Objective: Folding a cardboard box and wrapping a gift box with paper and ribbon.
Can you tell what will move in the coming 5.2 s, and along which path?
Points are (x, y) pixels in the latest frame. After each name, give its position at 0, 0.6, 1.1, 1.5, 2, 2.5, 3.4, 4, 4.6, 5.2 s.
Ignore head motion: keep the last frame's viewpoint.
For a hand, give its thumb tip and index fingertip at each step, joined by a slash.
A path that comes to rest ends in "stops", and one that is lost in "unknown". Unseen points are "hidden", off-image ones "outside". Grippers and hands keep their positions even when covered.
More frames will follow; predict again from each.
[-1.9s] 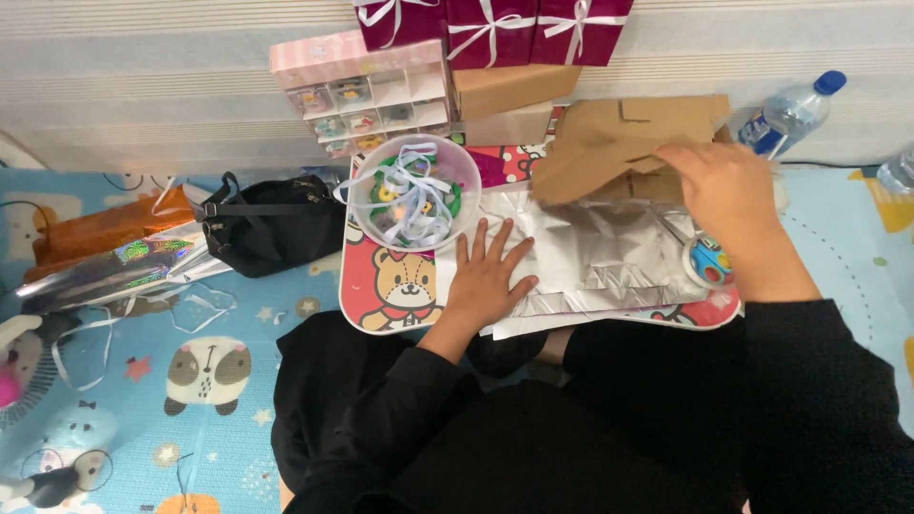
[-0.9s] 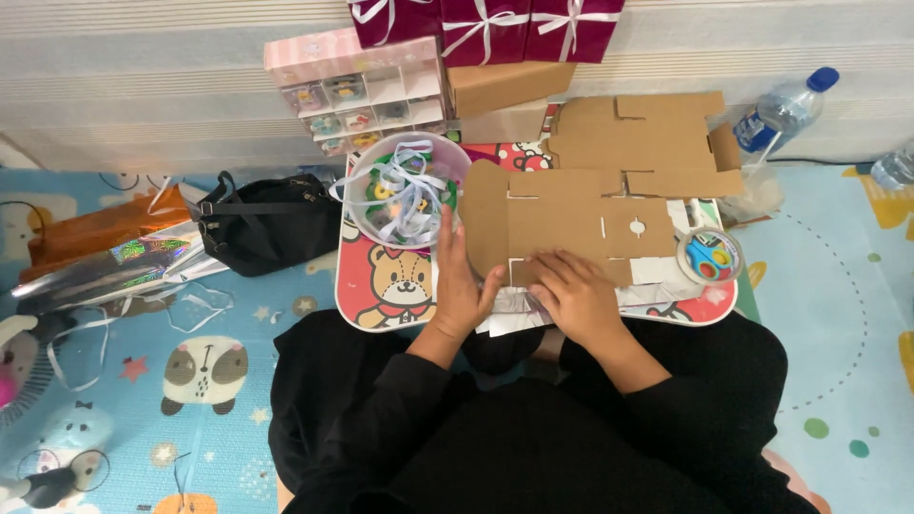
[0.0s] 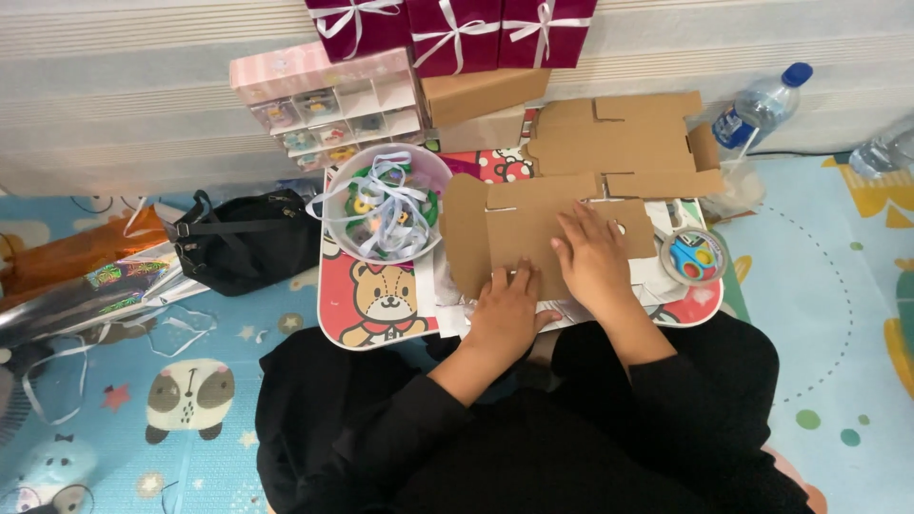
brown die-cut cardboard box blank: (543, 238) (544, 244) (545, 248) (546, 245) (547, 258) (530, 316) (534, 248) (533, 242) (529, 238) (533, 232)
left hand: (560, 317)/(534, 269) (540, 270)/(527, 237) (545, 276)/(527, 239) (536, 307)/(540, 263) (530, 315)/(542, 277) (514, 379)/(519, 327) (531, 304)/(518, 262) (526, 301)/(519, 267) (518, 282)/(526, 262) (509, 274)/(522, 234)
right hand: (553, 241)/(559, 218) (542, 244)/(559, 211) (577, 317)/(570, 262) (572, 319)/(567, 261) (568, 325)/(568, 272) (554, 378)/(552, 338) (565, 318)/(564, 274) (560, 299)/(563, 261) (565, 280)/(567, 267) (580, 258)/(584, 239)

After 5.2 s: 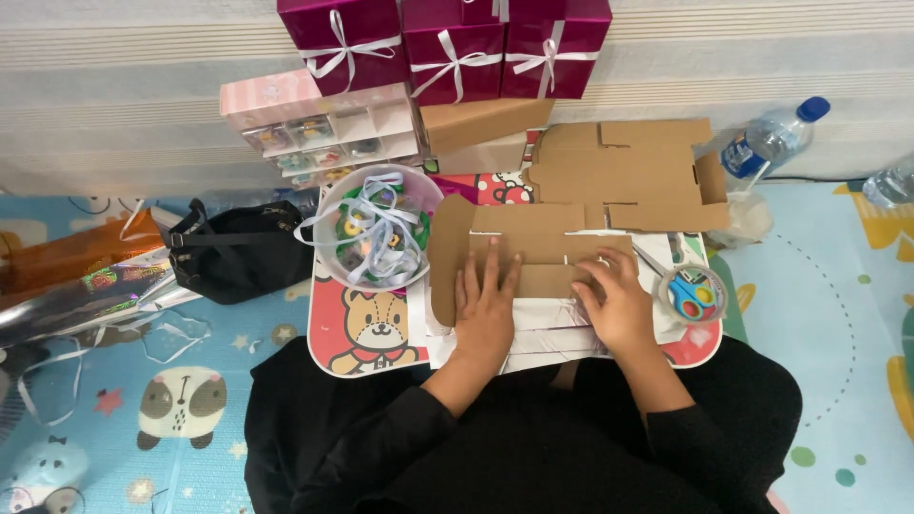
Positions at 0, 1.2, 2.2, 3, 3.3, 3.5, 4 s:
left hand: (501, 301)/(516, 259) (548, 317)/(515, 266) (525, 296)/(526, 293) (540, 307)/(531, 266) (538, 309)/(530, 267) (539, 308)/(531, 266) (533, 276)/(501, 222)
right hand: (576, 286)/(580, 267) (552, 284)/(558, 262) (549, 302)/(549, 296) (571, 260)/(595, 232) (587, 234)/(586, 215) (572, 237)/(572, 223) (570, 247)/(573, 228)

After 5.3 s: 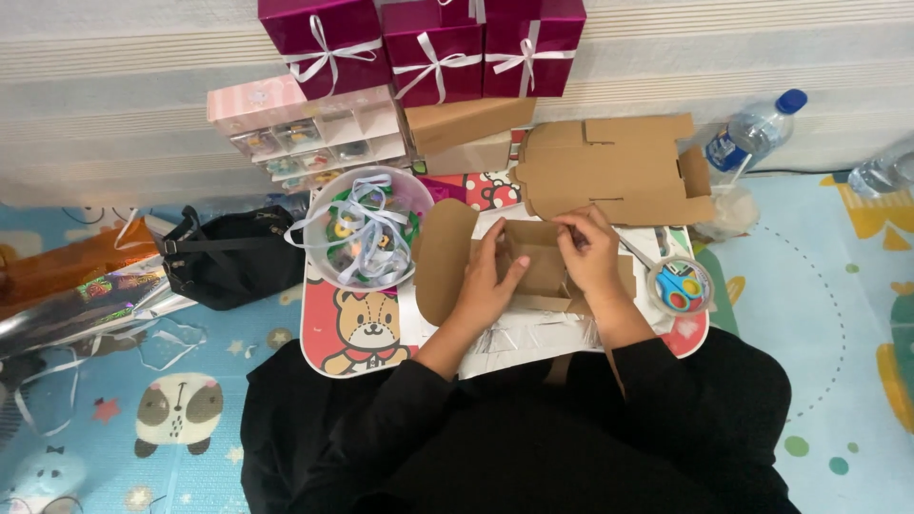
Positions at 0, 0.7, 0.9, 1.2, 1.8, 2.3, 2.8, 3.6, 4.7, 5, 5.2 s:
left hand: (527, 259)/(505, 221) (513, 275)/(495, 234) (518, 278)/(497, 234) (525, 291)/(498, 240) (533, 326)/(502, 254) (528, 285)/(487, 236) (514, 281)/(493, 251) (519, 291)/(487, 242) (517, 290)/(492, 242) (504, 284)/(492, 240) (505, 283)/(492, 240)
right hand: (561, 230)/(552, 222) (563, 244)/(555, 234) (566, 233)/(558, 225) (555, 262)/(552, 243) (558, 261)/(549, 235) (548, 266)/(546, 239) (553, 263)/(552, 240) (584, 271)/(608, 240) (570, 263)/(580, 241) (567, 264)/(580, 234) (568, 262)/(568, 239)

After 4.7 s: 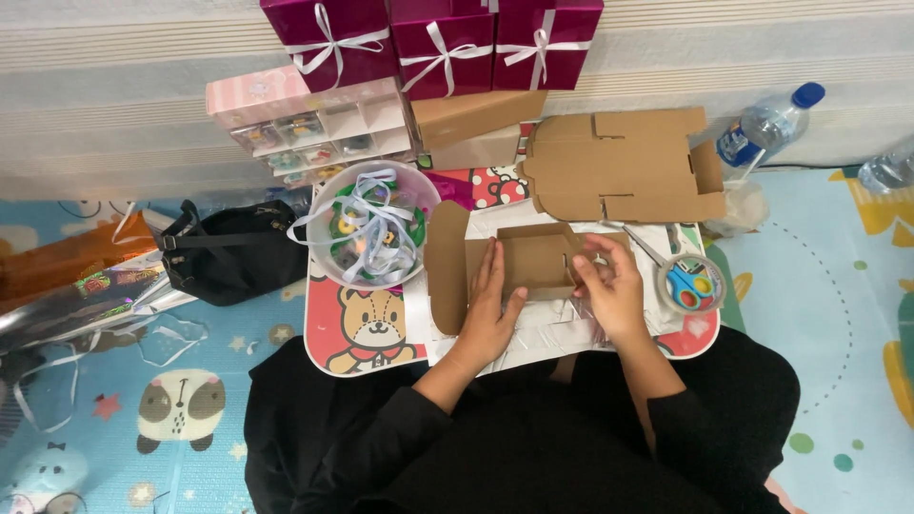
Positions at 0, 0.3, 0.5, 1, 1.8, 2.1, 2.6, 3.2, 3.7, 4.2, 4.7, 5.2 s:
right hand: (578, 259)/(588, 236) (575, 260)/(588, 229) (576, 258)/(576, 235) (576, 261)/(571, 237) (600, 271)/(625, 227) (591, 264)/(621, 221) (547, 272)/(561, 239) (586, 260)/(612, 238) (561, 266)/(563, 230) (579, 263)/(577, 232) (600, 268)/(632, 232) (575, 246)/(579, 218)

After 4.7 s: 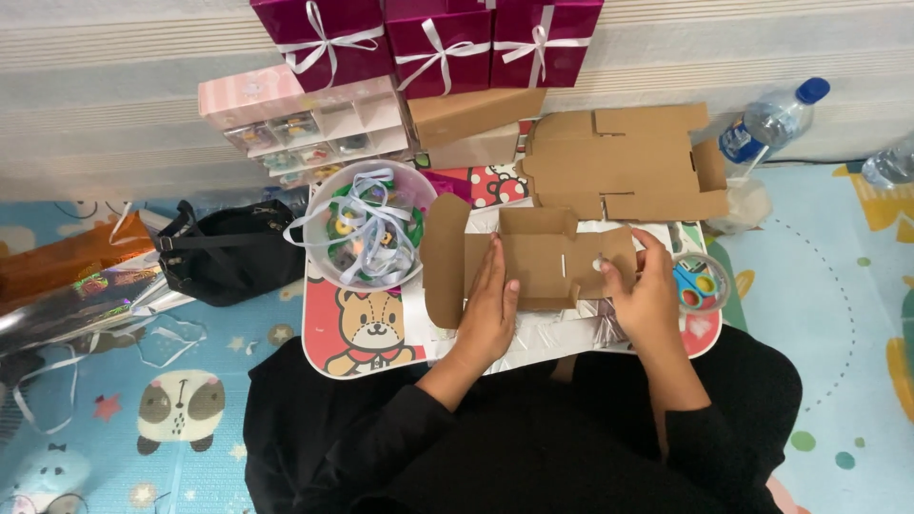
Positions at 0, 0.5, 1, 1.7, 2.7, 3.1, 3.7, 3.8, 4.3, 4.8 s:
brown die-cut cardboard box blank: (531, 263) (532, 260) (524, 262) (527, 251) (521, 228) (516, 229) (523, 231) (525, 232) stops
left hand: (515, 281)/(500, 237) (516, 280)/(508, 242) (516, 293)/(521, 262) (493, 249)/(470, 222) (501, 277)/(482, 238) (503, 277)/(476, 209) (504, 279)/(487, 196) (502, 281)/(488, 197) (512, 285)/(493, 205) (504, 293)/(496, 211)
right hand: (601, 267)/(633, 230) (576, 244)/(580, 216) (588, 237)/(596, 225) (597, 274)/(590, 267) (583, 263)/(579, 244) (579, 268)/(570, 251) (588, 269)/(589, 247) (588, 268)/(594, 240) (565, 270)/(558, 248) (568, 271)/(568, 267)

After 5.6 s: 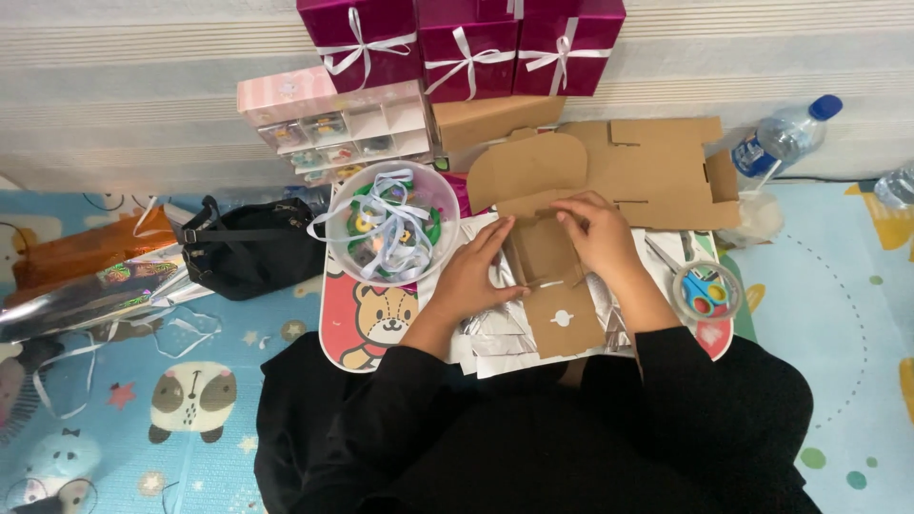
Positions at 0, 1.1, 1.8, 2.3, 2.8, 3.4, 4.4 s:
right hand: (558, 218)/(551, 208) (562, 214)/(558, 211) (580, 211)/(573, 200) (598, 307)/(588, 283) (573, 339)/(591, 311) (575, 301)/(577, 289) (574, 319)/(576, 314)

